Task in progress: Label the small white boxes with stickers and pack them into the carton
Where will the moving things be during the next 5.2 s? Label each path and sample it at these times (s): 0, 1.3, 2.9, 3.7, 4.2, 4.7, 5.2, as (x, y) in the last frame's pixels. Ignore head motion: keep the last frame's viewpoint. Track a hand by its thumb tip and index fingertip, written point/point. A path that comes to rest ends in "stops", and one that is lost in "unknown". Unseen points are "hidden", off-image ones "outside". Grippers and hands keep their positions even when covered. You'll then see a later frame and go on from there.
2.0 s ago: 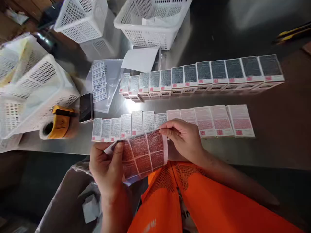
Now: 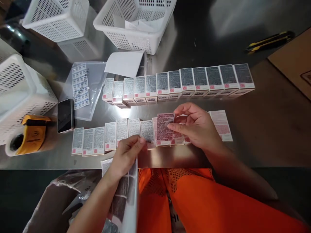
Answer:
sticker backing sheet: (121, 194) (141, 176) (129, 183) (134, 173) (136, 175) (140, 177) (137, 172)
printed label sticker: (166, 127) (160, 128) (160, 124) stops
printed label sticker: hidden hidden hidden (138, 157) (139, 161) (143, 158) (141, 152)
left hand: (145, 137)/(146, 151) (158, 135)/(156, 148) (109, 137)/(110, 146) (119, 154)/(117, 157) (130, 160)/(125, 154) (132, 157)/(130, 158) (121, 151)/(122, 155)
right hand: (167, 124)/(174, 115) (164, 117)/(172, 112) (160, 136)/(161, 120) (149, 143)/(145, 143) (148, 150)/(149, 150) (152, 144)/(148, 140) (148, 152)/(148, 152)

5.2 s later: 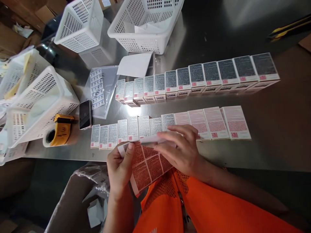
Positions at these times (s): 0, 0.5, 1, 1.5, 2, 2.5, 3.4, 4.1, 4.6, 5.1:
sticker backing sheet: (147, 164) (134, 154) (158, 185) (165, 179) (168, 177) (169, 176) (150, 155) (152, 162) (143, 160) (144, 172)
printed label sticker: (151, 145) (188, 152) (189, 123) (185, 122) (184, 124) (184, 124) (183, 120) stops
printed label sticker: (136, 153) hidden hidden hidden hidden hidden hidden (144, 150) (140, 157) (220, 125)
left hand: (132, 144)/(133, 149) (107, 129)/(109, 135) (181, 131)/(177, 138) (181, 131)/(178, 144) (179, 132)/(177, 144) (179, 132)/(176, 144) (123, 111)/(126, 123) (140, 139)/(137, 146) (126, 130)/(129, 134) (169, 118)/(166, 132)
right hand: (157, 146)/(157, 146) (200, 144)/(202, 141) (193, 122)/(195, 111) (188, 111)/(189, 113) (187, 112)/(189, 115) (187, 112)/(189, 115) (168, 151)/(164, 127) (157, 133)/(153, 134) (150, 159)/(149, 158) (219, 123)/(223, 112)

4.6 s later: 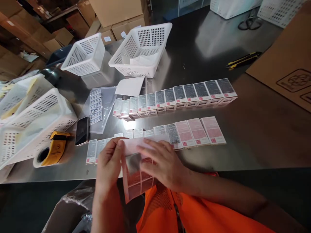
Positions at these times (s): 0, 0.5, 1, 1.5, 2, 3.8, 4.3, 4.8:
sticker backing sheet: (138, 167) (138, 177) (170, 185) (172, 183) (173, 181) (141, 153) (138, 165) (141, 168)
printed label sticker: (135, 162) (191, 132) (189, 131) (186, 132) (185, 132) (183, 129) stops
printed label sticker: hidden hidden hidden hidden hidden (157, 152) (155, 164) (161, 164)
printed label sticker: hidden hidden hidden hidden hidden (143, 156) (139, 172) (142, 169)
left hand: (123, 141)/(125, 145) (158, 128)/(157, 141) (185, 139)/(181, 150) (183, 140)/(182, 151) (183, 140)/(183, 151) (131, 149)/(120, 135) (123, 172)/(108, 151) (119, 172)/(115, 170)
right hand: (144, 166)/(143, 165) (194, 130)/(198, 122) (188, 121)/(191, 122) (183, 122)/(186, 124) (182, 122)/(186, 125) (168, 131)/(175, 112) (151, 161)/(145, 144) (163, 160)/(161, 157)

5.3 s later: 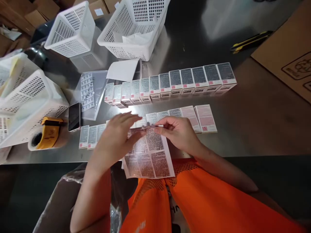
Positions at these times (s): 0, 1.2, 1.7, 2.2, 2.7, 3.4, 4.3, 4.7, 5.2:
sticker backing sheet: (147, 152) (148, 146) (168, 167) (174, 169) (174, 167) (175, 164) (173, 169) (166, 159) (154, 140)
printed label sticker: (155, 140) (205, 168) (197, 115) (194, 118) (190, 119) (190, 118) (191, 116) stops
printed label sticker: (140, 144) (142, 134) hidden hidden hidden hidden hidden hidden (154, 130)
left hand: (143, 130)/(142, 123) (154, 116)/(153, 118) (194, 123)/(188, 133) (193, 124)/(186, 137) (188, 125)/(186, 137) (187, 126)/(182, 134) (188, 123)/(181, 134) (164, 110)/(157, 121) (144, 123)/(131, 109)
right hand: (153, 129)/(153, 127) (210, 169)/(207, 169) (198, 113)/(200, 105) (194, 105)/(195, 107) (191, 107)/(192, 110) (191, 107)/(192, 110) (191, 124)/(191, 108) (184, 118)/(185, 105) (176, 128)/(173, 114)

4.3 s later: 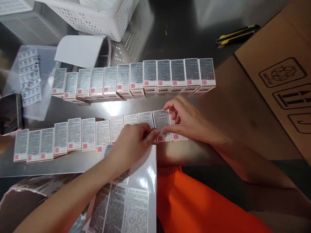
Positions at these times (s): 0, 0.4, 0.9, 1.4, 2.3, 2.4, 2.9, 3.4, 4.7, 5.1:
sticker backing sheet: (127, 194) (114, 190) (102, 161) (96, 168) (120, 187) (123, 190) (162, 189) (166, 184) (167, 176) (166, 175)
printed label sticker: hidden hidden (103, 148) (101, 157) (194, 121) (192, 119) (185, 120) (183, 122) (179, 122) (179, 122)
left hand: (158, 130)/(148, 142) (117, 120)/(110, 132) (82, 142)/(64, 118) (86, 153)/(81, 146) unknown
right hand: (162, 129)/(165, 109) (156, 122)/(158, 105) (133, 144)/(133, 123) (112, 148)/(109, 143) (202, 125)/(207, 108) (199, 119)/(200, 104) (190, 119)/(188, 105) (185, 108)/(185, 107) (176, 108)/(177, 109) (176, 108)/(177, 110)

